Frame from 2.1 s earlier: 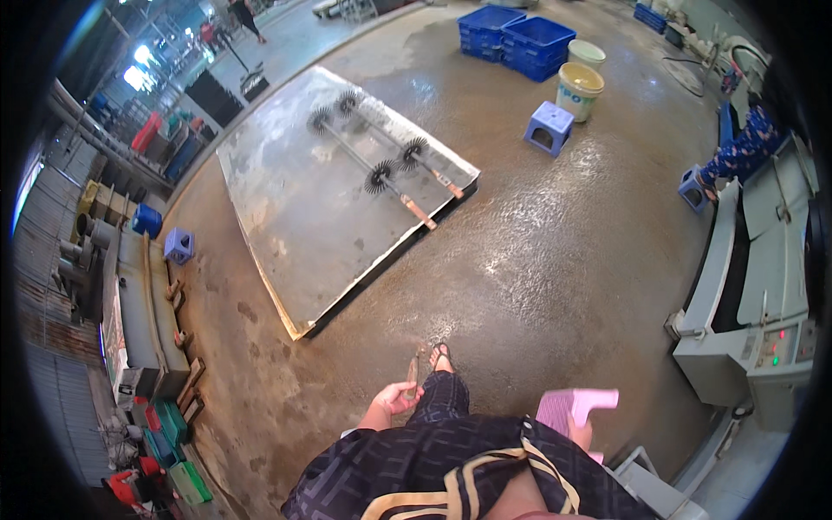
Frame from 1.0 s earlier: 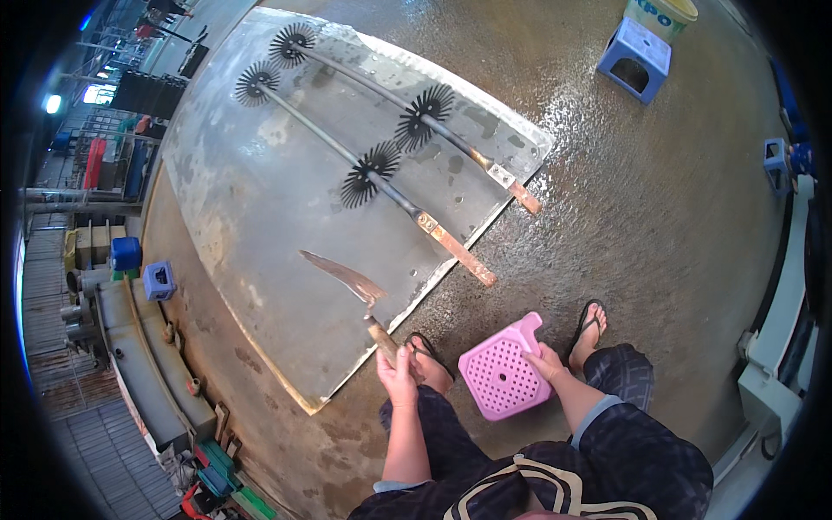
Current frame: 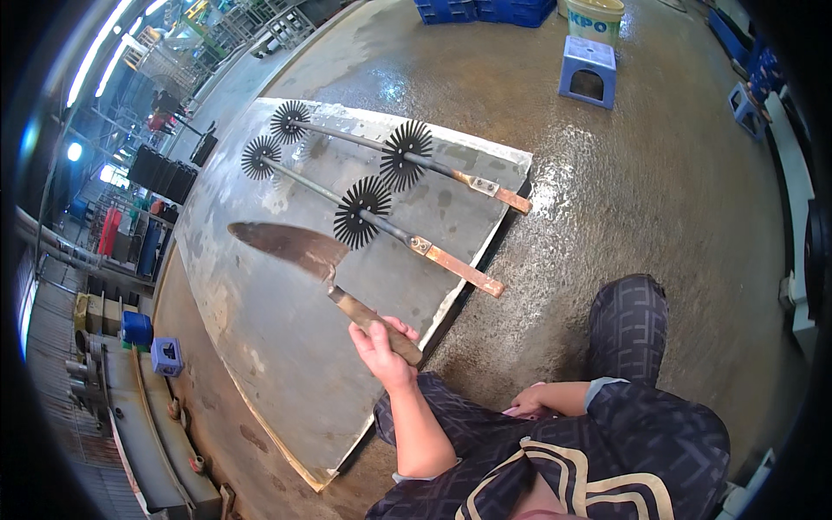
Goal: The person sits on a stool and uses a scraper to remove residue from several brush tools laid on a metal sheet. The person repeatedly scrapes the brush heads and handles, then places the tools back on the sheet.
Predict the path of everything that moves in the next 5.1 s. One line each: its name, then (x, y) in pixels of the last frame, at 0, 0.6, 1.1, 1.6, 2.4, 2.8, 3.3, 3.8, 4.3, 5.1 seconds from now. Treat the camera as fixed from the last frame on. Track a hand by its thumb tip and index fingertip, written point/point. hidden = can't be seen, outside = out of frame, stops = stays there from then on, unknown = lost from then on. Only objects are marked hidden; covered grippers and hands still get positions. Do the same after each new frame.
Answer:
metal trowel with wooden handle: (322, 270) (415, 240) (457, 267) (466, 269) (472, 267) (470, 272) (472, 267) (456, 270) (468, 272) (459, 269)
pink plastic stool: (517, 412) (534, 412) stops
left hand: (364, 327)/(371, 312) (442, 291)/(446, 298) (476, 310)/(477, 318) (478, 311)/(478, 319) (482, 316)/(477, 322) (484, 320)/(476, 326) (484, 315)/(472, 318) (474, 316)/(468, 323) (481, 321)/(474, 328) (477, 317)/(469, 322)
right hand: (508, 418)/(515, 411) (514, 306)/(502, 319) (509, 268)/(476, 276) (507, 269)/(475, 275) (507, 267)/(473, 275) (505, 272)/(472, 280) (507, 266)/(473, 275) stops

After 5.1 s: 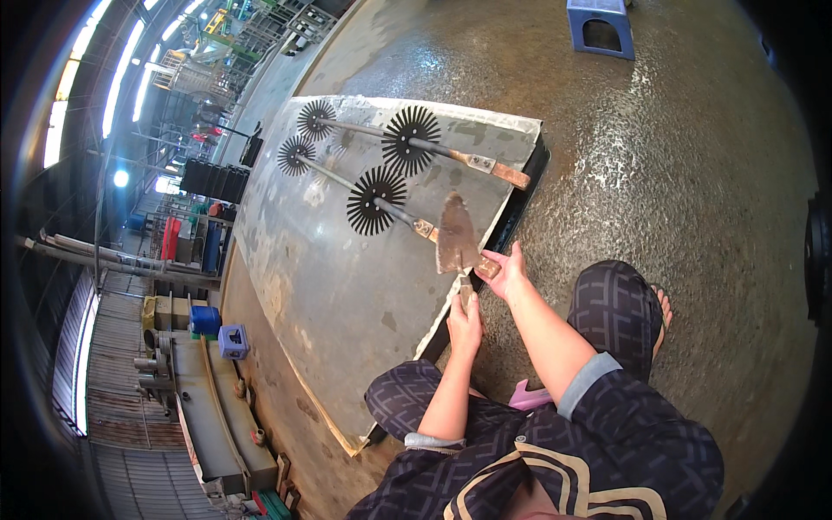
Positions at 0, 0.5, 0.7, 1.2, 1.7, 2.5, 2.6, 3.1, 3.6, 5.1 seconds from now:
right hand: (518, 240)/(481, 252) (518, 241)/(481, 254) (517, 241)/(481, 254) (519, 241)/(481, 253) (518, 240)/(481, 253) (519, 240)/(482, 252) (519, 239)/(484, 252) (521, 231)/(493, 249) (505, 244)/(486, 258) (491, 258)/(479, 256)

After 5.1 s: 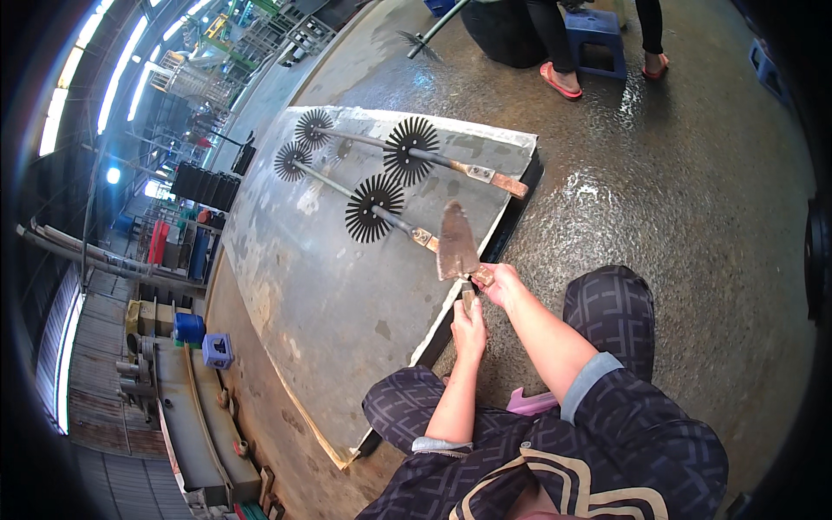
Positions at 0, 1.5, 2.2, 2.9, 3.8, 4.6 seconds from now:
right hand: (488, 266)/(476, 264) (488, 265)/(477, 263) (488, 267)/(478, 265) (499, 256)/(485, 260) stops

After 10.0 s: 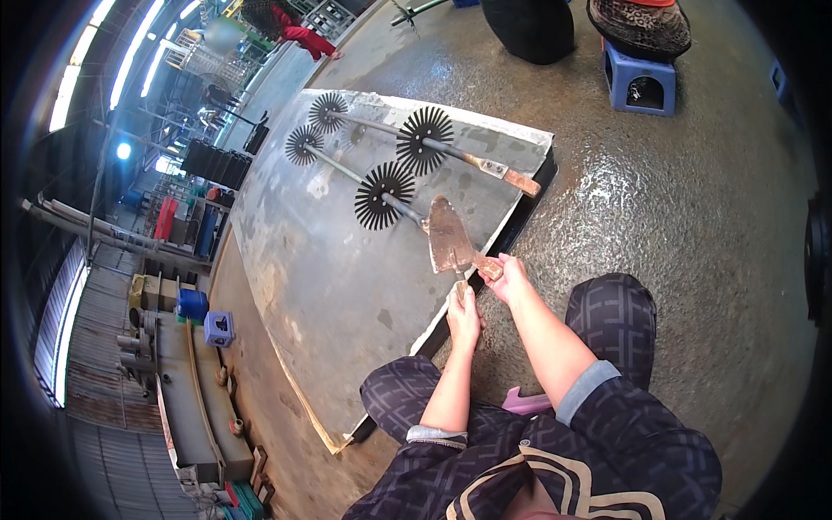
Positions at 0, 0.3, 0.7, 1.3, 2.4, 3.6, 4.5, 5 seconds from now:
metal trowel with wooden handle: (451, 248) (449, 254) (454, 254) (454, 256) (460, 256) (458, 250) (468, 248) (467, 251)

